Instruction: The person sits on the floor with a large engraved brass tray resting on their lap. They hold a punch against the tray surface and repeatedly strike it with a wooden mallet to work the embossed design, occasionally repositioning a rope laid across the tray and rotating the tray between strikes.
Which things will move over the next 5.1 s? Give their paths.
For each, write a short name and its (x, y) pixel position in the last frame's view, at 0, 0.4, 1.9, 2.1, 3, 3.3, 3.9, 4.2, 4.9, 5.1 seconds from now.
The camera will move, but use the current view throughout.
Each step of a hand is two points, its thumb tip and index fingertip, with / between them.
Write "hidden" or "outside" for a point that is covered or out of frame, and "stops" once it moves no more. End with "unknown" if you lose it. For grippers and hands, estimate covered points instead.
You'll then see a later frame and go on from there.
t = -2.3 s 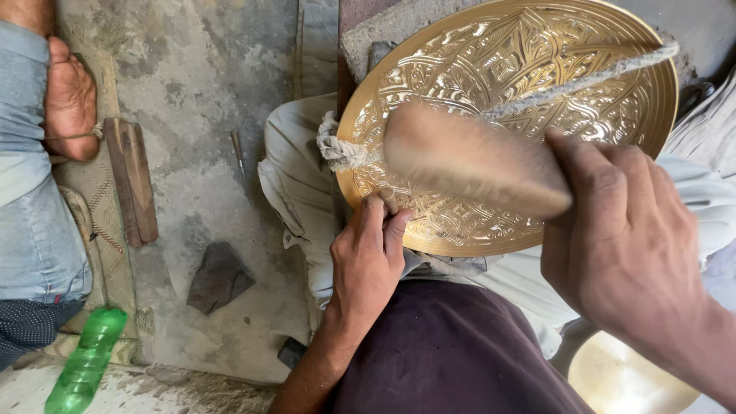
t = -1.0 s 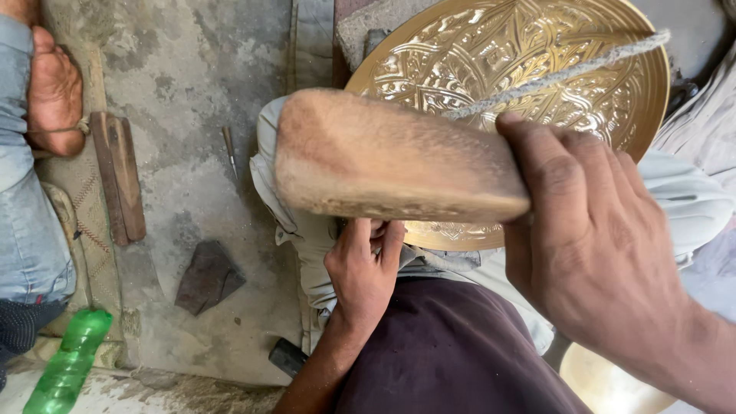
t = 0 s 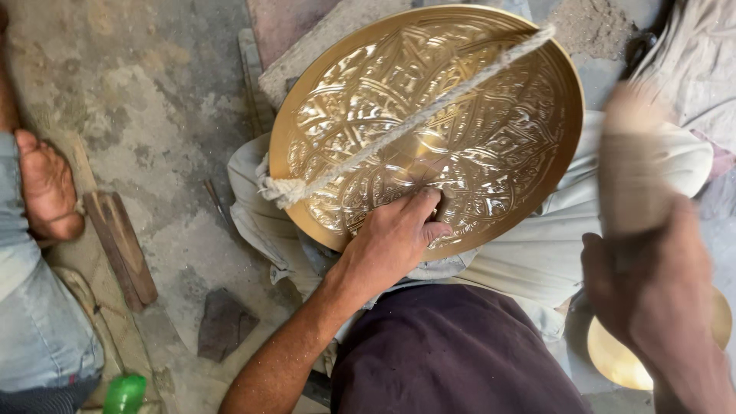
wooden mallet: (635, 207) (620, 263) (569, 217) (560, 228) (625, 247) (620, 250) (585, 257) (590, 265) (604, 272) (587, 277)
small engraving punch: (436, 205) (482, 223) (443, 199) (444, 203) (466, 209) (469, 208) (471, 208) (468, 210) stops
left hand: (448, 230)/(433, 206) (466, 244)/(479, 217) (448, 223)/(439, 191) (453, 228)/(441, 204) (456, 230)/(461, 202) (461, 230)/(459, 205) (463, 232)/(466, 203) (459, 235)/(463, 206) stops
right hand: (595, 243)/(651, 207) (607, 287)/(633, 245) (610, 230)/(589, 180) (606, 244)/(586, 194) (605, 267)/(652, 227) (584, 278)/(642, 243) (606, 294)/(612, 240) (585, 302)/(603, 263) (593, 294)/(630, 244) (566, 299)/(619, 245)

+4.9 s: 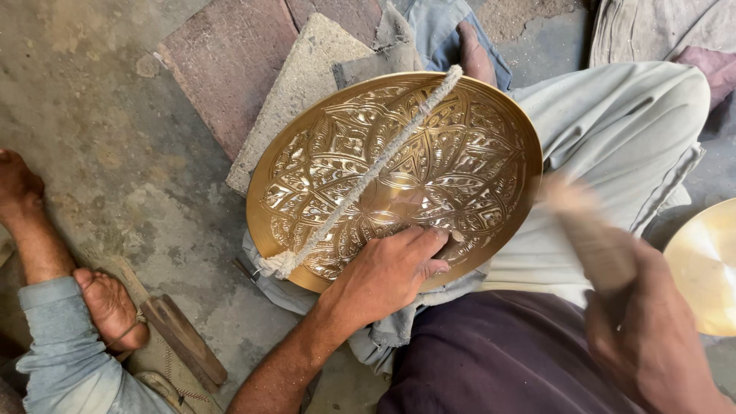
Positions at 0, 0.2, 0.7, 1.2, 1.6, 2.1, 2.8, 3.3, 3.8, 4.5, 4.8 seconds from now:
wooden mallet: (607, 262) (597, 266) (569, 274) (557, 286) (573, 294) (623, 264) (589, 235) (561, 237) (588, 228) (579, 221) (582, 206)
small engraving punch: (449, 244) (448, 245) (449, 246) (446, 253) (450, 254) (445, 237) (459, 237) (439, 243) (440, 238) (437, 240) (402, 245)
left hand: (445, 269)/(443, 237) (444, 269)/(444, 238) (439, 273)/(441, 243) (441, 275)/(440, 248) (440, 276)/(446, 247) (457, 263)/(448, 231) (457, 260)/(452, 231) (429, 258)/(440, 229) (438, 262)/(438, 233) (425, 261)/(435, 235) (419, 268)/(408, 244)
right hand: (605, 288)/(624, 227) (584, 295)/(619, 224) (593, 318)/(580, 240) (587, 319)/(570, 250) (572, 330)/(585, 255) (589, 303)/(624, 256) (605, 259)/(596, 207) (595, 254)/(594, 206) (589, 243)/(566, 209) (583, 242)/(599, 194) (588, 241)/(589, 189)

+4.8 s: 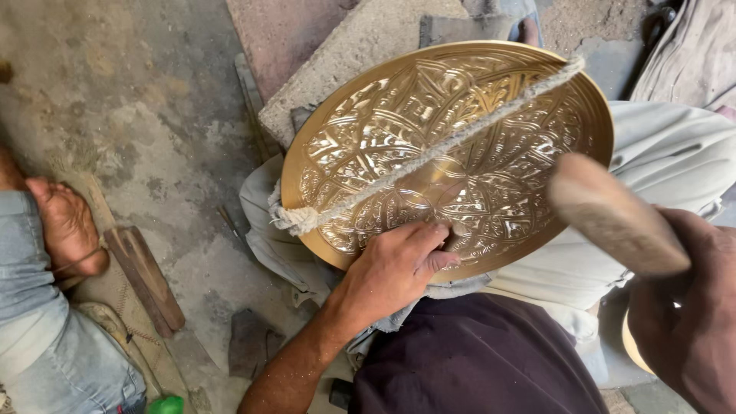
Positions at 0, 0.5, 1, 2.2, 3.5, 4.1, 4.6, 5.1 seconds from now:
engraved brass tray: (446, 162) (446, 162) (444, 174) (425, 183) (402, 170) stops
wooden mallet: (644, 236) (588, 266) (585, 260) hidden (584, 284) (584, 284) (690, 226) (628, 221)
small engraving punch: (444, 233) (457, 242) (258, 267) (72, 252) (56, 302) (332, 335) (477, 219) (470, 226)
knotted white rope: (419, 161) (419, 161) (396, 168) (213, 151) (328, 174) (361, 157) stops
left hand: (458, 260)/(450, 233) (452, 264)/(448, 242) (282, 279)/(258, 240) (66, 258)/(129, 218) (82, 300)/(111, 275) (362, 333)/(343, 314) (493, 251)/(477, 219) (485, 239)/(464, 225)
right hand: (640, 271)/(659, 220) (616, 315)/(617, 256) (574, 291)/(583, 259) (578, 262)/(643, 195) (597, 176)/(686, 104) (605, 279)/(649, 253) (632, 272)/(704, 247) (692, 244)/(664, 206)

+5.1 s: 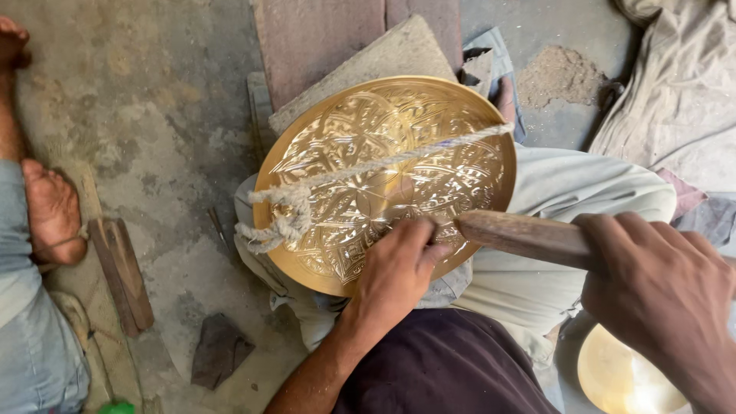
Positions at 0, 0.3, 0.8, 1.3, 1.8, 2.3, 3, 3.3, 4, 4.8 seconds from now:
wooden mallet: (569, 246) (522, 233) (455, 228) (560, 216) (601, 270) (599, 302) (545, 269) (567, 287) (549, 291) (535, 248)
small engraving punch: (438, 233) (381, 258) (358, 261) (333, 265) (358, 253) (465, 260) (443, 243) (455, 249) (430, 236) (416, 238)
left hand: (450, 245)/(433, 233) (409, 260)/(390, 255) (401, 262)/(391, 265) (367, 265)/(351, 262) (381, 267)/(365, 247) (447, 275)/(469, 252) (441, 262)/(443, 239) (446, 269)/(450, 244) (432, 257)/(426, 241) (413, 255)/(416, 229)
right hand: (605, 259)/(586, 228) (542, 250)/(524, 195) (474, 224)/(438, 186) (553, 249)/(556, 203) (557, 292)/(605, 272) (560, 318)/(586, 289) (570, 292)/(561, 254) (557, 312)/(571, 267) (544, 311)/(563, 271) (544, 266)/(538, 220)

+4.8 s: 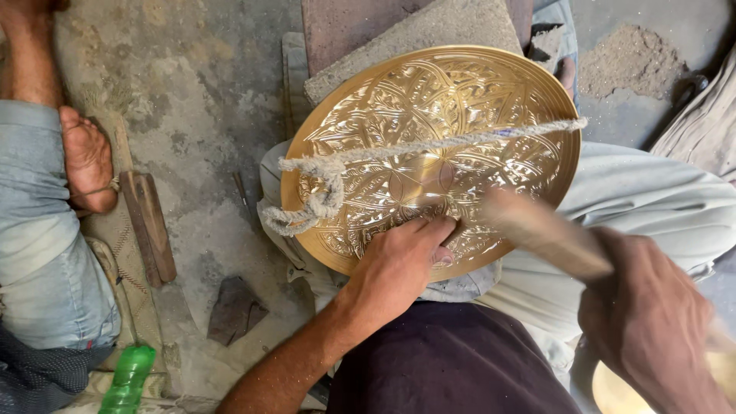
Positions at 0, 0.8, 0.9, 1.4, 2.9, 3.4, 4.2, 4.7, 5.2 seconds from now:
wooden mallet: (581, 255) (501, 258) (505, 240) (459, 217) (453, 185) (442, 202) (443, 193) (474, 220) (445, 241)
small engraving punch: (453, 232) (360, 251) (365, 264) (368, 260) (359, 259) (361, 261) (362, 260) (366, 262) (391, 249)
left hand: (448, 251)/(454, 223) (380, 259)/(365, 248) (381, 270)/(366, 250) (392, 263)/(377, 261) (382, 261)/(366, 261) (382, 265)/(369, 263) (383, 265)/(368, 256) (385, 264)/(372, 261) (383, 265)/(369, 256)
right hand: (597, 282)/(599, 229) (547, 247)/(522, 211) (538, 247)/(514, 198) (498, 240)/(469, 176) (462, 217)/(462, 133) (474, 222)/(456, 157) (486, 214)/(466, 149) (495, 216)/(453, 191) (444, 228)/(423, 197)

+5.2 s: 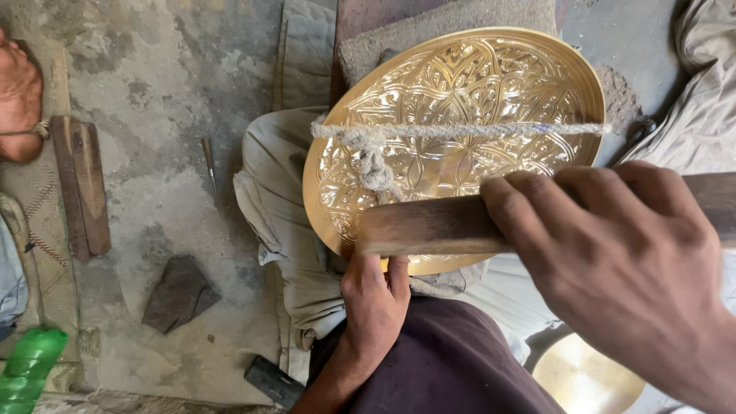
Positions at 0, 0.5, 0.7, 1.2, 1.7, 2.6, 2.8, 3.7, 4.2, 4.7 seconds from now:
wooden mallet: (517, 219) (662, 245) (649, 267) (632, 259) (609, 278) (619, 253) (624, 256) (614, 253) (606, 254) (565, 305)
small engraving punch: (416, 231) (453, 216) (491, 225) (508, 223) (514, 224) (498, 224) (497, 220) (499, 218) (496, 224) (225, 179)
left hand: (403, 247)/(388, 236) (465, 238)/(462, 204) (485, 243)/(497, 210) (492, 239)/(508, 215) (506, 244)/(516, 215) (494, 245)/(501, 215) (497, 242)/(500, 211) (501, 241)/(504, 208) (491, 247)/(493, 219) (261, 188)/(233, 140)
right hand: (519, 206)/(498, 171) (631, 279)/(671, 227) (628, 292)/(664, 248) (629, 280)/(659, 244) (633, 302)/(625, 266) (631, 289)/(651, 241) (630, 282)/(653, 234) (630, 279)/(639, 235) (613, 293)/(636, 244) (559, 307)/(593, 280)

